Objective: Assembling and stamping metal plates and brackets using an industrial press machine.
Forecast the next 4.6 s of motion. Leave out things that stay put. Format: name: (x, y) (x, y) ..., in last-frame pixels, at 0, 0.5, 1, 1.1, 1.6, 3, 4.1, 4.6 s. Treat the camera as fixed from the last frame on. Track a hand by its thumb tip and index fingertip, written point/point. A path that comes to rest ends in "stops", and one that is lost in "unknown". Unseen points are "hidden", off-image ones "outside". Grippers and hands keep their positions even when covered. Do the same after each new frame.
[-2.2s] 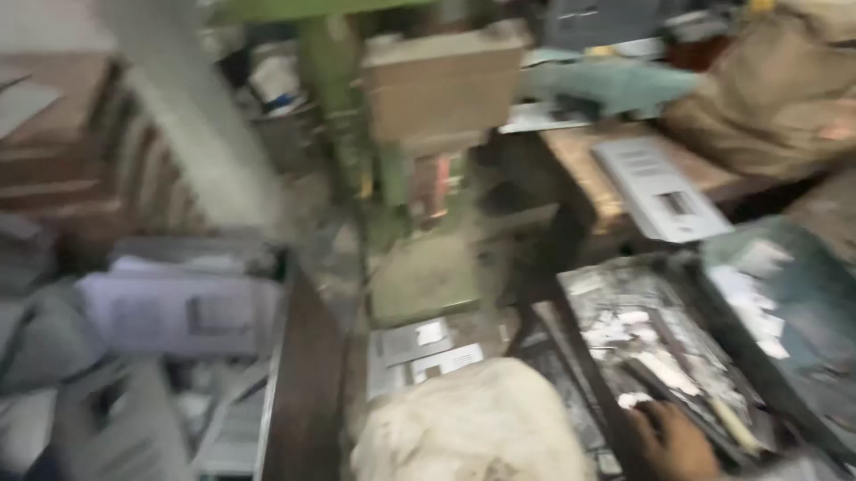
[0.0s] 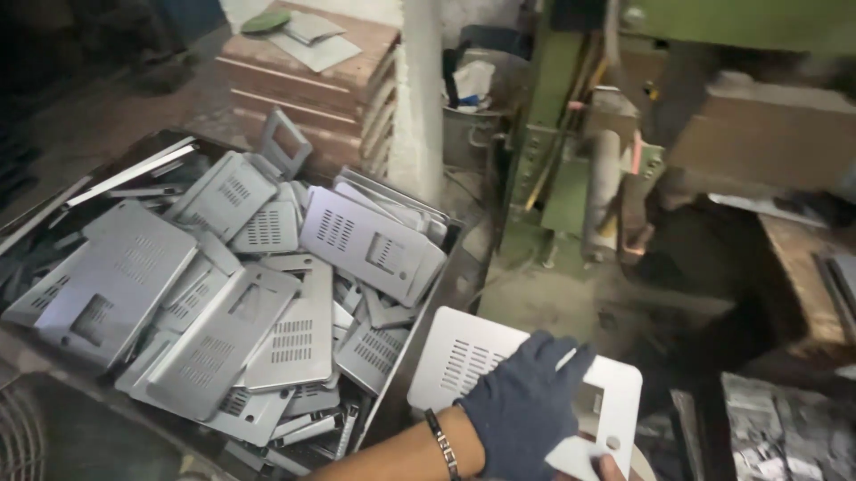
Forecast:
gray vented metal panel with square cutout: (522, 390) (581, 329) (526, 331) (516, 328) (509, 327) (552, 311) (563, 300) (561, 293)
small metal hinge bracket: hidden hidden hidden hidden hidden (622, 354) (636, 348) (639, 341)
left hand: (564, 457)/(567, 407) (612, 437)/(607, 404) (575, 373)/(580, 348) (571, 377)/(575, 347) (561, 377)/(562, 344) (569, 352)/(581, 329) (578, 341)/(586, 312) (577, 335)/(583, 308)

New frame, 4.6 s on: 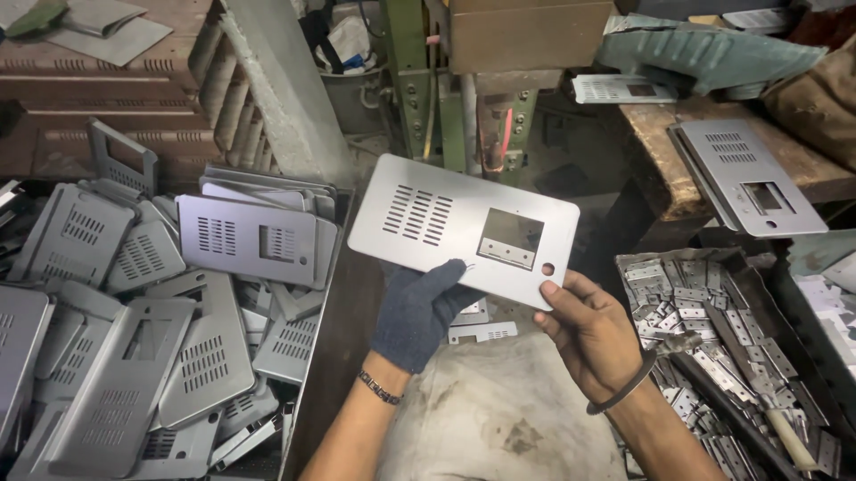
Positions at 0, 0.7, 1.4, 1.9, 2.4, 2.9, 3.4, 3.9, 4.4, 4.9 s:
gray vented metal panel with square cutout: (463, 231) (454, 189) (451, 117) (448, 110) (450, 118) (450, 112) (472, 114) (471, 119) (467, 110) (438, 107)
small metal hinge bracket: (508, 253) (500, 206) (499, 120) (493, 108) (499, 113) (506, 119) (513, 124) (512, 126) (511, 129) (484, 119)
left hand: (453, 264)/(458, 237) (435, 212)/(438, 185) (447, 139)/(446, 130) (444, 128)/(437, 119) (448, 135)/(444, 130) (395, 135)/(389, 124) (411, 123)/(409, 113) (413, 124)/(411, 116) (409, 118)/(410, 106) (385, 118)/(384, 107)
right hand: (551, 286)/(541, 275) (552, 238)/(545, 230) (545, 141)/(549, 146) (543, 122)/(539, 123) (546, 128)/(542, 127) (550, 125)/(546, 129) (561, 139)/(561, 145) (562, 140)/(557, 146) (564, 151)/(559, 151) (539, 135)/(537, 138)

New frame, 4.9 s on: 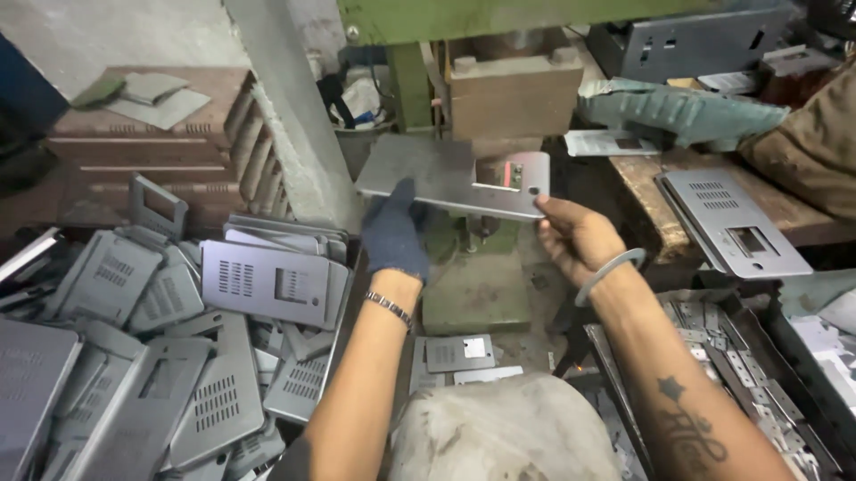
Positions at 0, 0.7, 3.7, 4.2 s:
gray vented metal panel with square cutout: (455, 176) (453, 185) (539, 379) (563, 282)
small metal hinge bracket: (496, 187) hidden (512, 400) (545, 311)
small square metal cover plate: hidden hidden (772, 326) (569, 319)
left hand: (408, 186)/(406, 176) (404, 193)/(403, 182) (489, 406)/(503, 384) (533, 333)/(536, 304)
right hand: (547, 202)/(545, 204) (541, 201)/(537, 204) (799, 345)/(794, 325) (584, 315)/(597, 297)

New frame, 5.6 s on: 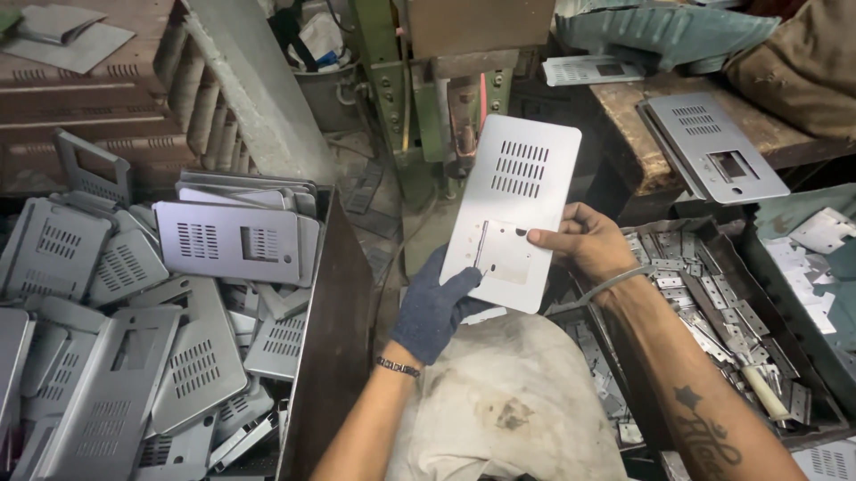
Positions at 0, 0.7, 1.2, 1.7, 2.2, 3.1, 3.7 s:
gray vented metal panel with square cutout: (512, 212) (512, 217) (520, 212) (530, 138) (474, 122) (470, 115) (471, 128)
small metal hinge bracket: (479, 246) (481, 248) (486, 246) (494, 169) (450, 134) stops
small square metal cover plate: (508, 253) (509, 254) (515, 253) (528, 179) (481, 135) stops
left hand: (472, 273)/(476, 244) (472, 272)/(478, 248) (478, 269)/(484, 250) (486, 199)/(495, 189) (447, 153)/(451, 152) (430, 158)/(441, 155) (432, 149)/(441, 145)
right hand: (534, 236)/(551, 222) (534, 238)/(551, 225) (542, 238)/(557, 222) (559, 158)/(571, 143) (504, 110)/(520, 111) (507, 101)/(514, 89) (512, 102)/(516, 103)

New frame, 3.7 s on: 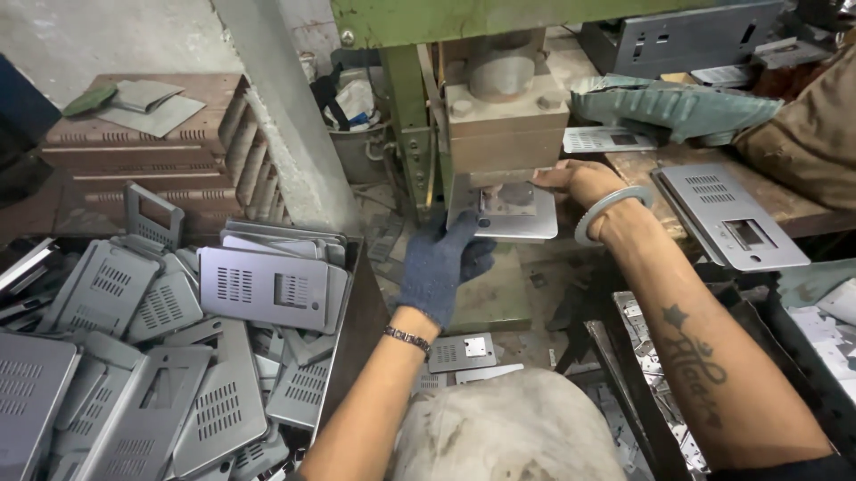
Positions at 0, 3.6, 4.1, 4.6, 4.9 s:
gray vented metal panel with square cutout: (502, 198) hidden hidden (736, 232) (736, 232)
gray vented metal panel with square cutout: (263, 287) (149, 260) (294, 269) (407, 281) (474, 288)
left hand: (468, 217)/(475, 213) (170, 297)/(159, 300) (284, 307)/(285, 272) (399, 312)/(402, 282) (467, 328)/(470, 302)

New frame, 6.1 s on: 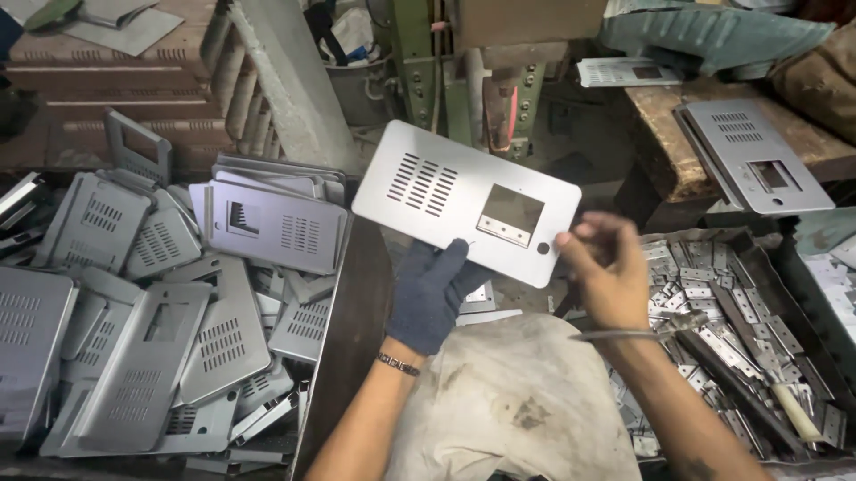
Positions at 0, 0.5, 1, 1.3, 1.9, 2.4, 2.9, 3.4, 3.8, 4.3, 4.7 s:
gray vented metal panel with square cutout: (467, 203) (467, 194) (470, 194) (470, 182) (465, 117) (463, 99) (462, 103) (471, 98) (491, 105) (476, 95) (476, 100)
small metal hinge bracket: (504, 231) (507, 226) (510, 223) (512, 211) (506, 138) (502, 108) (505, 108) (507, 108) (535, 115) (523, 106) (517, 110)
left hand: (462, 246)/(463, 218) (453, 239)/(455, 210) (455, 239)/(457, 209) (453, 229)/(451, 195) (456, 152)/(454, 135) (450, 117)/(454, 112) (433, 118)/(439, 120) (410, 108)/(413, 101) (441, 119)/(438, 114) (425, 111)/(421, 107) (421, 117)/(419, 110)
right hand: (556, 244)/(570, 220) (547, 257)/(542, 239) (553, 252)/(547, 234) (556, 240)/(549, 223) (554, 159)/(550, 156) (549, 121)/(548, 124) (553, 121)/(551, 125) (551, 126)/(547, 128) (584, 129)/(583, 132) (573, 120)/(570, 122) (565, 122)/(563, 124)

